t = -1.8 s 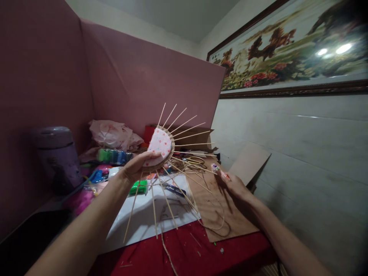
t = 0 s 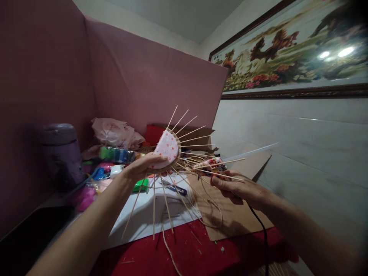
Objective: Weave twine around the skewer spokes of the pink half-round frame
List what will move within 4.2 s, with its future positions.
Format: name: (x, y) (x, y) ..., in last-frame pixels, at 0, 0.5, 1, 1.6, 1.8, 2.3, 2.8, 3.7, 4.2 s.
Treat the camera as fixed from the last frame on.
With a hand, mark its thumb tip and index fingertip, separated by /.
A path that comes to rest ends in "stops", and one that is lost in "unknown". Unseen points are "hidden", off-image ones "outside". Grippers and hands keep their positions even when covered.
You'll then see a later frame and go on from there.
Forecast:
right hand: (211, 177)/(221, 184) (211, 177)/(222, 184) (211, 179)/(219, 183) (212, 177)/(220, 184) (212, 176)/(219, 181) (212, 176)/(222, 183) (212, 177)/(223, 184) (213, 181)/(216, 185) (215, 185)/(208, 181)

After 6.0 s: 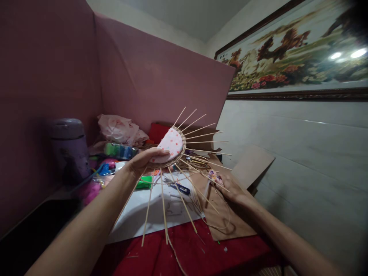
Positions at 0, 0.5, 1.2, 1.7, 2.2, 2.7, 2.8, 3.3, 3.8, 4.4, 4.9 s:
long strand of twine: (198, 195) (202, 176) (200, 179) (199, 179) (199, 179) (198, 178) (198, 178) (195, 179) (195, 179) (194, 176) (202, 172)
left hand: (168, 153)/(175, 153) (168, 153)/(174, 155) (173, 157)/(177, 160) (174, 158)/(179, 159) (174, 158)/(179, 160) (174, 158)/(179, 160) (174, 158)/(179, 160) (173, 158)/(179, 159) (172, 158)/(178, 160) (172, 156)/(177, 158) (170, 154)/(175, 156)

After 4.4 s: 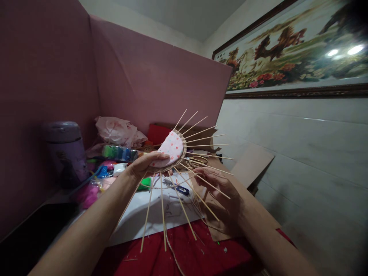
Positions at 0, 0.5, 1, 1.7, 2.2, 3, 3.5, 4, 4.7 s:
long strand of twine: (192, 176) (200, 172) (194, 173) (192, 173) (190, 172) (192, 172) (193, 173) (183, 171) (184, 171)
right hand: (206, 172)/(201, 171) (214, 170)/(212, 170) (203, 176)/(202, 177) unknown

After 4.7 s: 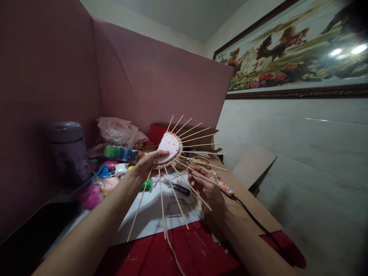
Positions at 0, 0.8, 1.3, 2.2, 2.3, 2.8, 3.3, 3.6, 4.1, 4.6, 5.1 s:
pink half-round frame with skewer spokes: (170, 150) (171, 149) (172, 150) (163, 143) (167, 144) (174, 146) (174, 147) (174, 147) (171, 147) (168, 146) (163, 143)
long strand of twine: (185, 172) (180, 176) (182, 176) (196, 173) (191, 173) (192, 172) (191, 173) (190, 172) (197, 174) (198, 173) (200, 172)
left hand: (169, 154)/(174, 157) (172, 155)/(176, 156) (174, 155)/(178, 157) (166, 149)/(169, 150) (170, 151)/(172, 150) (176, 154)/(179, 154) (175, 154)/(179, 155) (176, 154)/(178, 155) (172, 153)/(176, 152) (166, 152)/(172, 151) (163, 148)/(168, 148)
right hand: (192, 175)/(191, 170) (185, 175)/(185, 180) (186, 176)/(188, 185) (223, 177)/(211, 174) (212, 185)/(198, 175) (201, 186)/(189, 176) (199, 187)/(189, 176) (199, 187)/(189, 176) (218, 186)/(205, 177) unknown

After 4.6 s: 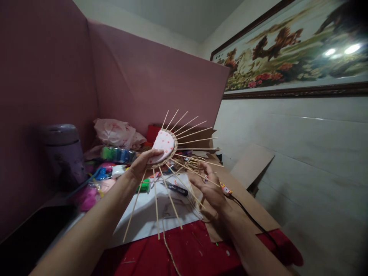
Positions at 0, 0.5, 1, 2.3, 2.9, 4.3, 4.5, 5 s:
pink half-round frame with skewer spokes: (164, 147) (160, 144) (159, 143) (190, 151) (205, 133) (207, 129) (203, 137) (199, 141)
long strand of twine: (195, 173) (197, 172) (189, 146) (204, 125) (221, 112) (226, 109) (221, 115) (217, 122)
left hand: (163, 153)/(169, 152) (159, 149)/(165, 149) (159, 146)/(164, 147) (192, 161)/(190, 163) (198, 201)/(192, 189) (152, 150)/(154, 148) (161, 163)/(165, 162) (173, 226)/(172, 210)

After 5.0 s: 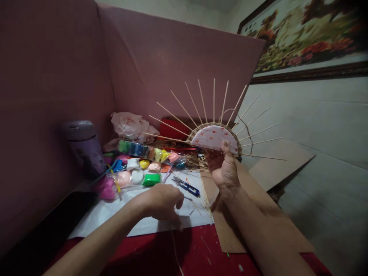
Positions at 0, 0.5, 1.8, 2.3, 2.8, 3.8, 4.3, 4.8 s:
pink half-round frame with skewer spokes: (214, 139) (199, 150) (155, 158) (156, 162) (167, 167) (165, 170) stops
long strand of twine: (240, 117) (224, 125) (189, 169) (192, 170) (189, 194) (191, 196) (194, 193) (197, 190)
left hand: (181, 228)/(180, 211) (196, 154)/(199, 161) (155, 155)/(153, 154) (156, 158)/(156, 157) (169, 167)/(172, 160) (168, 167)/(171, 167) stops
right hand: (224, 142)/(220, 140) (202, 158)/(203, 152) (209, 161)/(209, 158) (211, 156)/(212, 156) (197, 159)/(198, 160) (193, 163)/(194, 165) unknown

